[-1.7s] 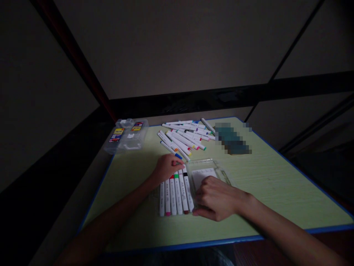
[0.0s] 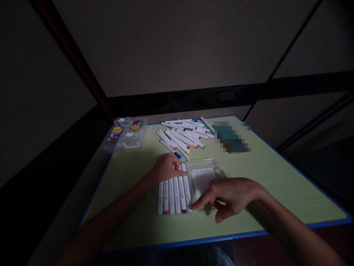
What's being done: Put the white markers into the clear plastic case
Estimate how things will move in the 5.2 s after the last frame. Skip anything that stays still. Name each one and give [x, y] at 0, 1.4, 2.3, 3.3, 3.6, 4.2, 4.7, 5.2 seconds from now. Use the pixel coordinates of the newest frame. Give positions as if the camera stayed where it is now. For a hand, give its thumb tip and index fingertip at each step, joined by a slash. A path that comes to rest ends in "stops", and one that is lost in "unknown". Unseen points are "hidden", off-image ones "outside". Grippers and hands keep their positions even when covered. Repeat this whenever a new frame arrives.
right hand: [221, 224]/[191, 211] [220, 224]/[192, 212] [220, 224]/[191, 212] [216, 223]/[192, 211] [216, 223]/[192, 211] [214, 216]/[187, 194] [210, 214]/[186, 194] [209, 213]/[186, 194]

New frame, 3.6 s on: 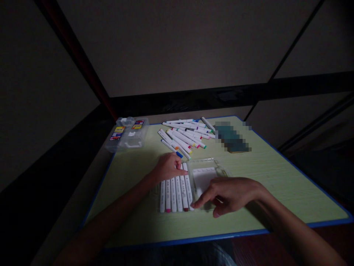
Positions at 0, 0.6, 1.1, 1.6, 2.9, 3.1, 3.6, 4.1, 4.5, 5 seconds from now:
open clear plastic marker case: [190, 185] [190, 185] [190, 185] [190, 185] [189, 185] [189, 184] [185, 182] [176, 182] stops
white marker with black band: [188, 186] [188, 186] [188, 186] [188, 187] [187, 186] [187, 185] [182, 183] [172, 183] stops
left hand: [186, 174]/[178, 171] [185, 174]/[178, 170] [186, 176]/[178, 170] [187, 176]/[179, 169] [186, 176]/[181, 165] [185, 174]/[180, 165] [181, 173]/[177, 163] [172, 172]/[168, 163] [171, 172]/[167, 163] [172, 168]/[169, 161]
right hand: [218, 221]/[194, 210] [215, 215]/[188, 193] [211, 212]/[187, 193] [211, 212]/[188, 192] [215, 214]/[187, 192] [213, 210]/[187, 192] [209, 207]/[182, 190] [193, 206]/[171, 188] [186, 207]/[170, 193] [189, 192]/[192, 194]

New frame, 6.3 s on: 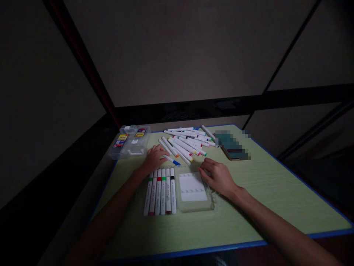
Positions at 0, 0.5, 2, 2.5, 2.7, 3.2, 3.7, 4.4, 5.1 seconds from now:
white marker with blue ends: [170, 159] [169, 159] [169, 158] [169, 157] [169, 156] [172, 153] [184, 161] [194, 179] [194, 188]
left hand: [167, 159]/[169, 156] [166, 158]/[169, 157] [164, 158]/[168, 156] [164, 158]/[168, 158] [164, 157]/[167, 157] [168, 155]/[171, 154] [176, 165]/[181, 162] [183, 161]/[183, 165] [199, 182]/[193, 172]
right hand: [200, 168]/[202, 174] [200, 168]/[202, 174] [200, 171]/[201, 175] [200, 171]/[201, 175] [200, 171]/[201, 175] [200, 170]/[201, 175] [197, 163]/[197, 158] [205, 156]/[203, 162] [200, 162]/[199, 163]

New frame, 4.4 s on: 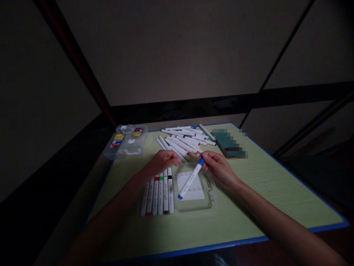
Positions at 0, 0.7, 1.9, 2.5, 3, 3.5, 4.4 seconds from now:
white marker with blue ends: [191, 178] [191, 188] [185, 169] [183, 182] [179, 186] stops
left hand: [181, 160]/[180, 164] [196, 181]/[190, 171] [185, 161]/[179, 145] [177, 156]/[176, 159] [176, 164]/[175, 163] [176, 168]/[175, 166] [176, 168]/[176, 165]
right hand: [202, 155]/[200, 161] [197, 161]/[196, 163] [189, 196]/[200, 194] [187, 210]/[199, 205] [183, 210]/[194, 208] [182, 211]/[194, 212] [181, 211]/[180, 189]

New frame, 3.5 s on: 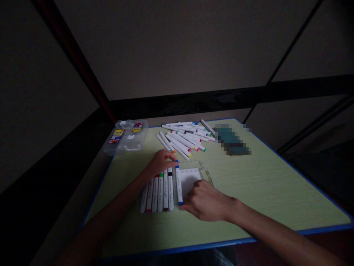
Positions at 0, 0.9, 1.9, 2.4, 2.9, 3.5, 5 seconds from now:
right hand: [182, 208]/[194, 209] [181, 208]/[180, 186] [182, 207]/[180, 197] stops

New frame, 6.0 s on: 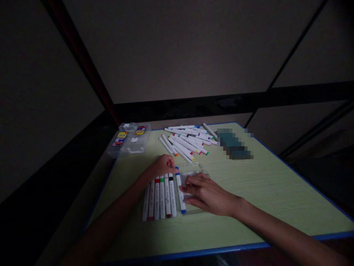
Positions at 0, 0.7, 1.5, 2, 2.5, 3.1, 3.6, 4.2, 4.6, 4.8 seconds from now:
white marker with white cap: [165, 146] [165, 146] [165, 147] [165, 147] [165, 147] [162, 148] [163, 153] stops
white marker with orange end: [169, 146] [169, 146] [169, 146] [170, 146] [168, 147] [170, 150] [173, 155] stops
left hand: [177, 172]/[173, 169] [167, 152]/[168, 147] [165, 153]/[171, 150] [165, 154]/[171, 150] [165, 154]/[175, 147] [168, 155]/[175, 150] [169, 157]/[170, 154] [163, 155]/[166, 154] stops
right hand: [186, 203]/[181, 193] [189, 197]/[181, 189] [197, 177]/[200, 179] [197, 178]/[199, 180] stops

